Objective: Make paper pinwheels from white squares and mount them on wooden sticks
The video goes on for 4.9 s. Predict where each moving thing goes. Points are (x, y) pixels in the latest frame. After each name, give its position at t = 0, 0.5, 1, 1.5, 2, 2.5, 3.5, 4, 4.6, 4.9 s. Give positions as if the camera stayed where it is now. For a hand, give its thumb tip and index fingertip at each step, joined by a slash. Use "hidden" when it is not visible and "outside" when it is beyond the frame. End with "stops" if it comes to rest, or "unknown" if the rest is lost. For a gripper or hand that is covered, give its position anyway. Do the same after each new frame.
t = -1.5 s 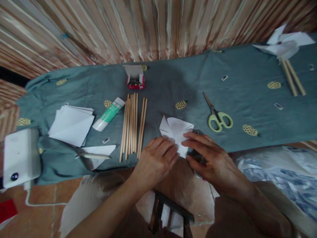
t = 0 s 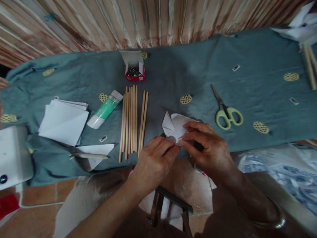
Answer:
white paper pinwheel: (176, 132) (176, 132) (176, 131) (177, 130) (177, 127) (180, 133) (187, 141) (187, 138) (182, 135) (181, 135)
left hand: (178, 152)/(180, 148) (177, 149)/(181, 146) (178, 148)/(181, 146) (177, 148)/(179, 147) (175, 148)/(177, 148) (171, 147)/(176, 144) (183, 157)/(184, 155) stops
right hand: (182, 140)/(181, 142) (182, 139)/(181, 141) (185, 139)/(180, 138) (183, 142)/(177, 136) (179, 145)/(171, 137) (196, 131)/(195, 110) (210, 151)/(204, 138) (204, 154)/(196, 152) (192, 145)/(188, 145) (190, 142)/(188, 143)

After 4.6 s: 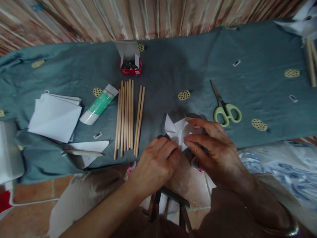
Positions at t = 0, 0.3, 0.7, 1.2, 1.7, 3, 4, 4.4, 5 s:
left hand: (179, 155)/(180, 153) (179, 154)/(181, 152) (181, 156)/(185, 149) (181, 155)/(185, 148) (180, 153)/(185, 146) (180, 153)/(185, 147) (181, 152)/(182, 148) (180, 149)/(181, 146) (172, 142)/(176, 138)
right hand: (189, 142)/(185, 142) (187, 140)/(185, 141) (188, 138)/(185, 140) (187, 137)/(185, 139) (187, 136)/(185, 137) (187, 138)/(182, 138) (186, 143)/(176, 136) (189, 142)/(179, 135) (207, 137)/(199, 128)

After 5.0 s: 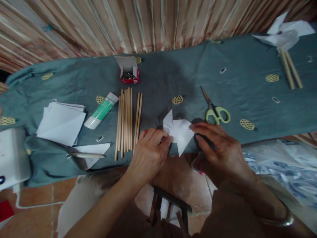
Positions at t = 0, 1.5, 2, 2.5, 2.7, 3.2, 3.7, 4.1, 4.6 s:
left hand: (168, 142)/(172, 139) (173, 144)/(173, 141) (173, 143)/(173, 142) (174, 143)/(174, 141) (177, 142)/(177, 133) (177, 141)/(177, 133) (179, 140)/(178, 134) (174, 141)/(179, 135) (174, 135)/(178, 133)
right hand: (200, 137)/(192, 129) (180, 135)/(177, 129) (180, 135)/(175, 129) (181, 135)/(174, 129) (183, 135)/(175, 128) (194, 128)/(187, 123) (202, 123)/(197, 118) (203, 124)/(199, 118) (201, 131)/(200, 119)

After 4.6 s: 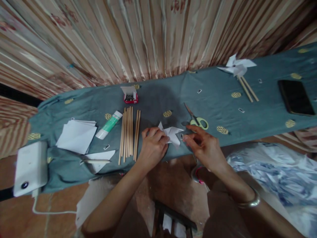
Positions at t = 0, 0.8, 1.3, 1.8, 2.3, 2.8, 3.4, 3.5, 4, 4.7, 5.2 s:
white paper pinwheel: (170, 134) (178, 155) (183, 169) (180, 158) (164, 149) (153, 155) (151, 157) (151, 158) (150, 156) (141, 149) (142, 149)
left hand: (166, 142)/(170, 140) (173, 161)/(176, 160) (179, 177)/(185, 179) (168, 165)/(176, 151) (151, 152)/(153, 141) (153, 165)/(152, 155) (151, 164)/(150, 160) (151, 164)/(149, 160) (150, 161)/(148, 154) (143, 152)/(141, 151) (144, 153)/(142, 149)
right hand: (184, 136)/(185, 127) (190, 141)/(179, 147) (182, 172)/(175, 156) (181, 160)/(179, 144) (164, 151)/(167, 131) (155, 156)/(155, 137) (152, 159)/(151, 142) (152, 160)/(151, 143) (151, 158)/(152, 139) (140, 152)/(144, 136) (140, 152)/(144, 137)

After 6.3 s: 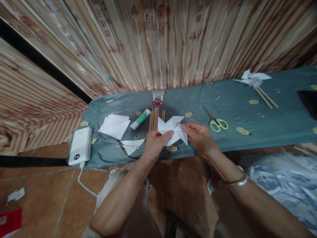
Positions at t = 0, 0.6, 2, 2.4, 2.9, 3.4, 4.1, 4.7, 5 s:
white paper pinwheel: (173, 130) (174, 130) (173, 130) (174, 131) (174, 130) (174, 130) (179, 136) stops
left hand: (177, 131)/(172, 132) (179, 132)/(174, 131) (178, 130)/(174, 131) (179, 131)/(175, 130) (179, 131)/(175, 131) (179, 132)/(176, 130) (184, 138)/(177, 135) stops
right hand: (181, 126)/(180, 130) (179, 127)/(180, 130) (186, 131)/(180, 128) (187, 132)/(178, 129) (187, 133)/(179, 129) (183, 134)/(183, 122) (179, 136)/(182, 126) (180, 136)/(181, 127) (178, 137)/(179, 128)

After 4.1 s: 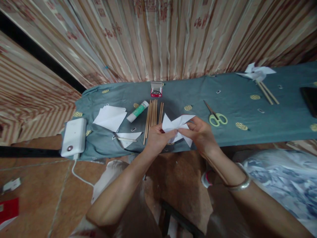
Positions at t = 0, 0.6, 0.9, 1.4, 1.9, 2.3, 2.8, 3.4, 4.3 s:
white paper pinwheel: (177, 129) (177, 129) (177, 130) (140, 103) (107, 100) (104, 104) (107, 105) (137, 109) (163, 112)
small metal thumbtacks: hidden hidden hidden hidden hidden hidden (160, 88) (185, 115) (186, 121)
left hand: (182, 131)/(175, 129) (181, 131)/(175, 129) (181, 131)/(176, 130) (142, 103)/(141, 105) (106, 98)/(111, 102) (101, 103)/(107, 106) (105, 104)/(112, 106) (136, 109)/(137, 111) (165, 112)/(162, 114)
right hand: (177, 129)/(180, 119) (178, 129)/(179, 120) (176, 130)/(178, 121) (167, 106)/(165, 109) (153, 93)/(154, 92) (150, 91)/(151, 87) (159, 86)/(160, 86) (185, 114)/(185, 117) (187, 122)/(186, 123)

